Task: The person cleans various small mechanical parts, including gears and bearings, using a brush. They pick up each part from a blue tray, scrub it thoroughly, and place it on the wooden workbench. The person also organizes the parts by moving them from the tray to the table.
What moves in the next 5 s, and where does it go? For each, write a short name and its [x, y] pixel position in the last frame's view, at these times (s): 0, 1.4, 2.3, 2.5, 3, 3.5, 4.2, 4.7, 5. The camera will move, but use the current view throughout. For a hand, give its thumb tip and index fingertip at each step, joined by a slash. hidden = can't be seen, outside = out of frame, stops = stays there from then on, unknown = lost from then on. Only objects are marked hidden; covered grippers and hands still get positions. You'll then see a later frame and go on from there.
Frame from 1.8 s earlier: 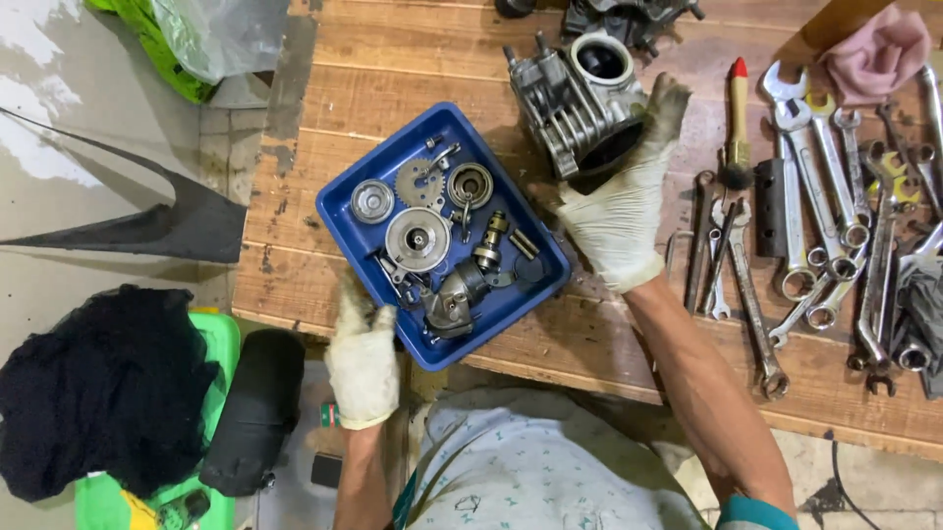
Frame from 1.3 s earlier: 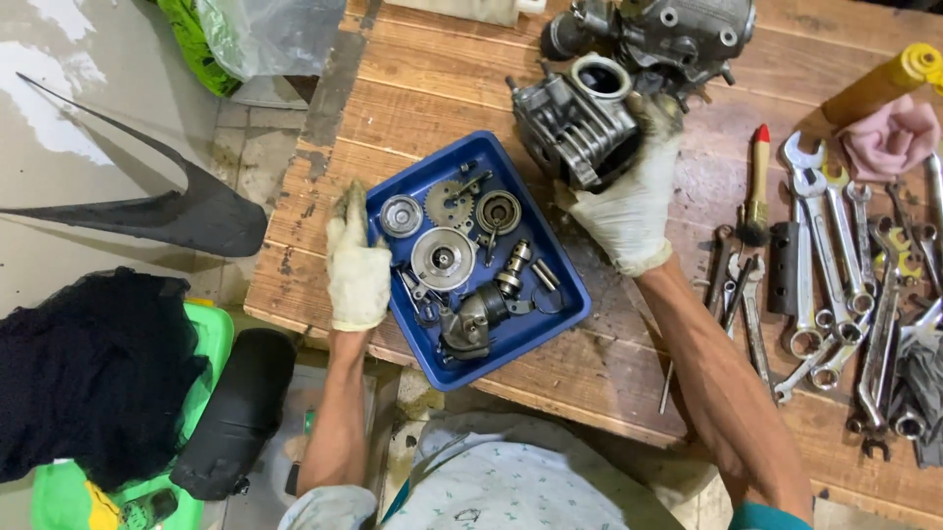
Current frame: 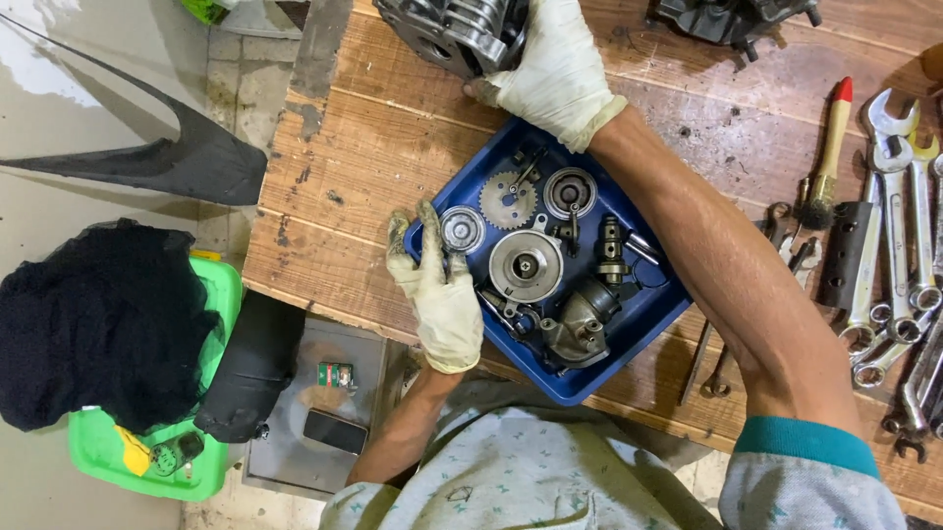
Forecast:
blue plastic tray: [542, 259] [562, 263] [544, 254] [543, 258] [553, 259] stops
metal rocker arm: [525, 172] [525, 172] [525, 172] [659, 170] [710, 180] [828, 245] [843, 278] [832, 272] [813, 266]
left hand: [452, 263]/[425, 209] [430, 242]/[432, 190] [553, 193]/[557, 163] [575, 185]/[574, 178] [605, 194]/[607, 184] [634, 236]/[650, 222] [664, 264]/[662, 234] [658, 260]/[653, 223] [646, 264]/[647, 227]
right hand: [468, 89]/outside [489, 96]/outside [653, 340]/[683, 295] [651, 351]/[682, 312] [662, 368]/[703, 325] [660, 373]/[696, 330] [661, 376]/[695, 335] stops

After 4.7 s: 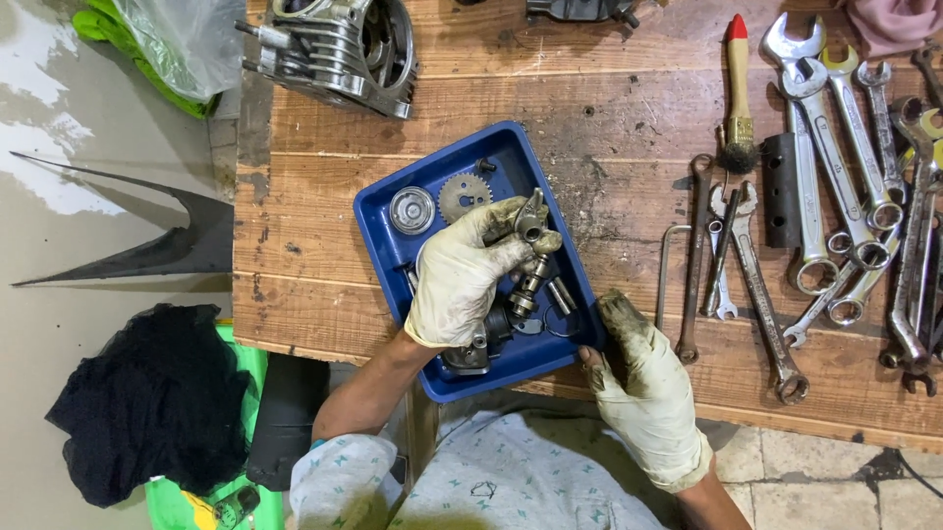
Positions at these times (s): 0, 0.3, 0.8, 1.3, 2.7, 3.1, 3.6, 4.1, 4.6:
wooden brush with red tip: [738, 93] [738, 93] [738, 93] [738, 93] [676, 246] [715, 227] [688, 282] [733, 281] [646, 345]
metal rocker arm: [532, 225] [547, 223] [611, 240] [593, 251] [576, 252] [583, 255] [599, 257] [580, 256] [557, 260]
left hand: [538, 240]/[534, 205] [537, 246]/[536, 210] [578, 270]/[578, 241] [575, 265]/[580, 225] [561, 265]/[572, 236] [575, 271]/[591, 246] [586, 279]/[582, 241] [576, 279]/[566, 223] [565, 271]/[571, 239]
right hand: [590, 352]/[611, 302] [592, 350]/[610, 306] [692, 336]/[687, 305] [739, 180]/[746, 155] [698, 214]/[683, 192] [668, 216]/[687, 204] [642, 263]/[658, 244] [686, 260]/[713, 241] [644, 306]/[645, 339]

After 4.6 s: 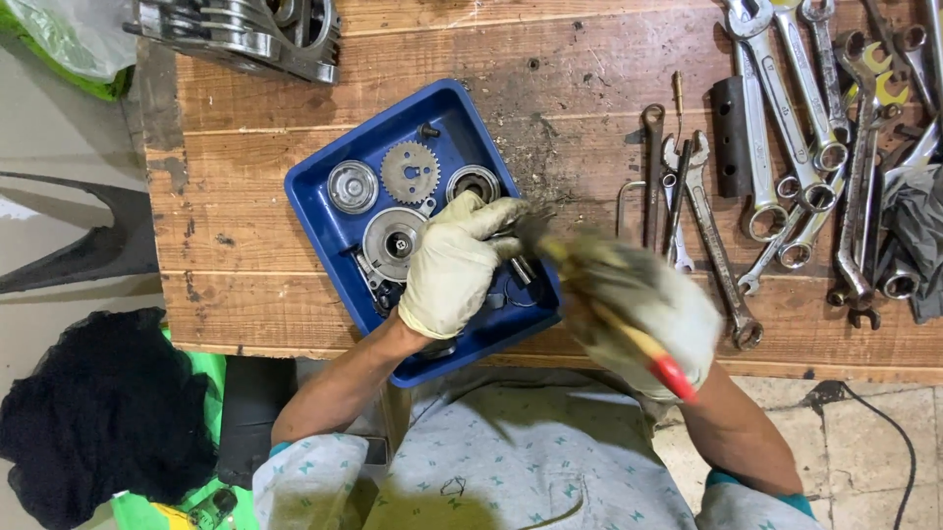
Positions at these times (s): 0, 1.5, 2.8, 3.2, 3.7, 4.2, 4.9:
wooden brush with red tip: [609, 312] [596, 288] [610, 238] [604, 261] [630, 281] [645, 255] [603, 269]
metal rocker arm: [510, 233] [510, 214] [539, 218] [555, 221] [531, 217] [534, 226] [470, 176]
left hand: [521, 242]/[526, 208] [522, 221]/[522, 198] [550, 218]/[539, 195] [547, 229]/[543, 210] [525, 213]/[521, 209] [514, 215]/[518, 201] [460, 175]/[468, 154]
right hand: [603, 273]/[607, 306] [595, 305]/[577, 278] [560, 227]/[594, 193] [556, 239]/[579, 213] [579, 247]/[595, 224] [582, 242]/[592, 223] [569, 255]/[579, 239]

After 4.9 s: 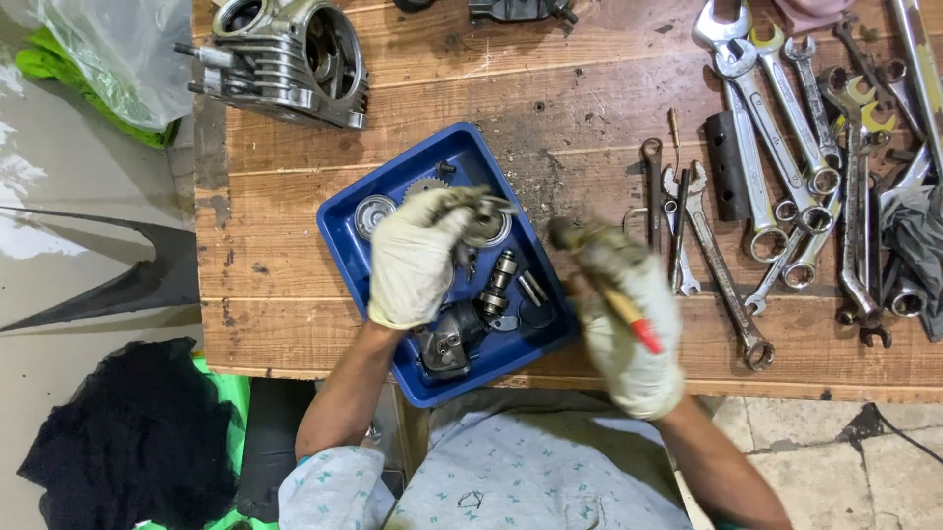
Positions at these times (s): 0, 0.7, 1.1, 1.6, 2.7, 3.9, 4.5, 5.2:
blue plastic tray: [448, 265] [403, 259] [404, 260] [407, 270] stops
wooden brush with red tip: [607, 287] [582, 262] [647, 239] [625, 324] [656, 292] [580, 242] [620, 225] [666, 262]
metal rocker arm: [483, 205] [369, 182] [384, 173] [513, 197] [509, 214] [530, 206] [520, 202] [534, 203]
left hand: [474, 204]/[481, 186] [350, 185]/[351, 175] [371, 180]/[376, 161] [492, 185]/[495, 171] [502, 198]/[505, 183] [517, 197]/[518, 181] [531, 212]/[514, 170] [537, 218]/[542, 200]
right hand: [575, 275]/[583, 260] [557, 237]/[570, 210] [624, 205]/[636, 184] [666, 264]/[623, 226] [579, 236]/[590, 236] [570, 244]/[563, 194] [544, 224]/[571, 203] [613, 237]/[639, 224]

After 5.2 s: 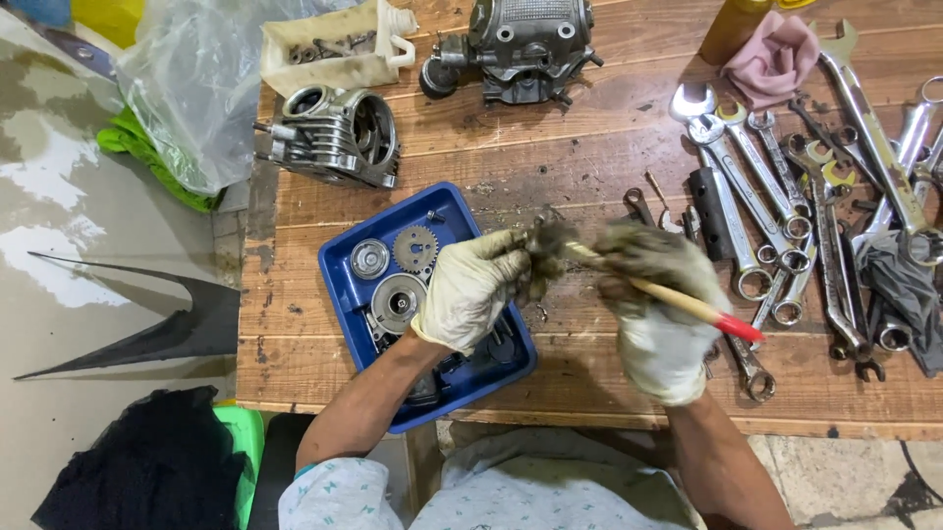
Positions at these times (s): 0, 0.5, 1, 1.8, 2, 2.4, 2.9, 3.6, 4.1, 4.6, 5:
wooden brush with red tip: [648, 289] [682, 302] [642, 291] [661, 235] [654, 239] [652, 243] [607, 268] [662, 253] [512, 259] [407, 242] [407, 239]
metal rocker arm: [536, 243] [545, 258] [532, 252] [530, 248] [526, 246] [527, 245] [529, 252] [531, 255] [331, 257] [316, 287] [335, 291]
left hand: [540, 255]/[543, 241] [547, 267]/[546, 248] [543, 267]/[531, 227] [536, 251]/[517, 213] [534, 251]/[513, 209] [540, 260]/[517, 215] [539, 270]/[526, 216] [517, 268]/[513, 209] [339, 263]/[290, 229] [328, 282]/[283, 265] [342, 298]/[308, 278]
right hand: [603, 268]/[624, 257] [619, 261]/[645, 256] [587, 256]/[587, 262] [606, 223]/[624, 209] [624, 228]/[645, 214] [604, 233]/[624, 216] [568, 244]/[577, 246] [619, 230]/[626, 221] [493, 263]/[467, 234] [389, 256]/[406, 245] [422, 241]/[414, 235]

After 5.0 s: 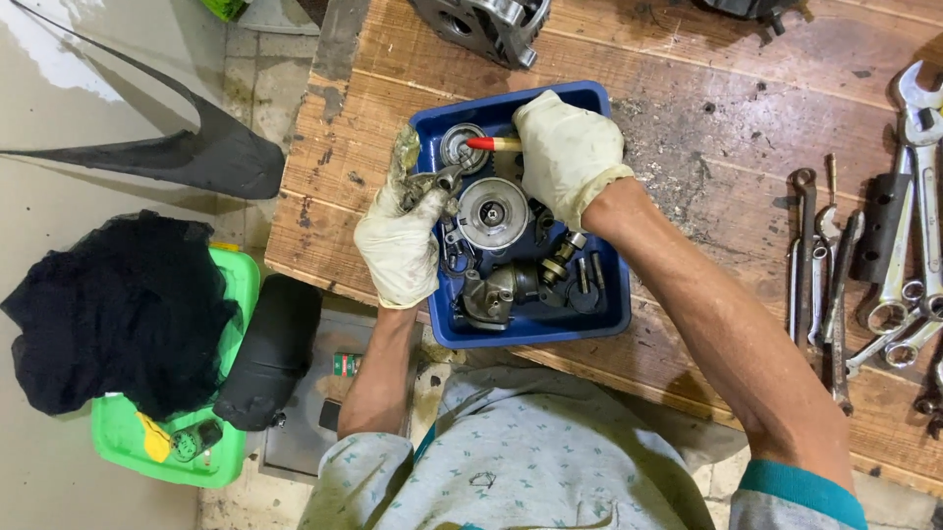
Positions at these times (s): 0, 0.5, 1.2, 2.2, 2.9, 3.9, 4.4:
wooden brush with red tip: [530, 144] [740, 211] [746, 246] stops
metal rocker arm: [435, 181] [445, 180] [456, 179] [457, 174] [457, 177] [450, 171] [449, 172]
metal rocker arm: [541, 225] [541, 225] hidden hidden [730, 178] hidden hidden
small round metal cap: [581, 188] [581, 188] hidden [582, 172] hidden hidden [745, 173]
large round metal cover: [492, 213] [492, 213] [492, 213] [492, 213] [492, 213] [699, 95] [715, 111]
left hand: [441, 192]/[407, 154] [448, 189]/[415, 150] [459, 190]/[435, 158] [456, 176]/[421, 135] [462, 183]/[426, 140] [442, 184]/[418, 149] [445, 184]/[419, 152]
right hand: [549, 153]/[540, 142] [707, 196]/[751, 167] [616, 189]/[569, 182] [578, 222]/[574, 203] [714, 188]/[736, 159] [672, 102]/[703, 82] [592, 173]/[587, 138]

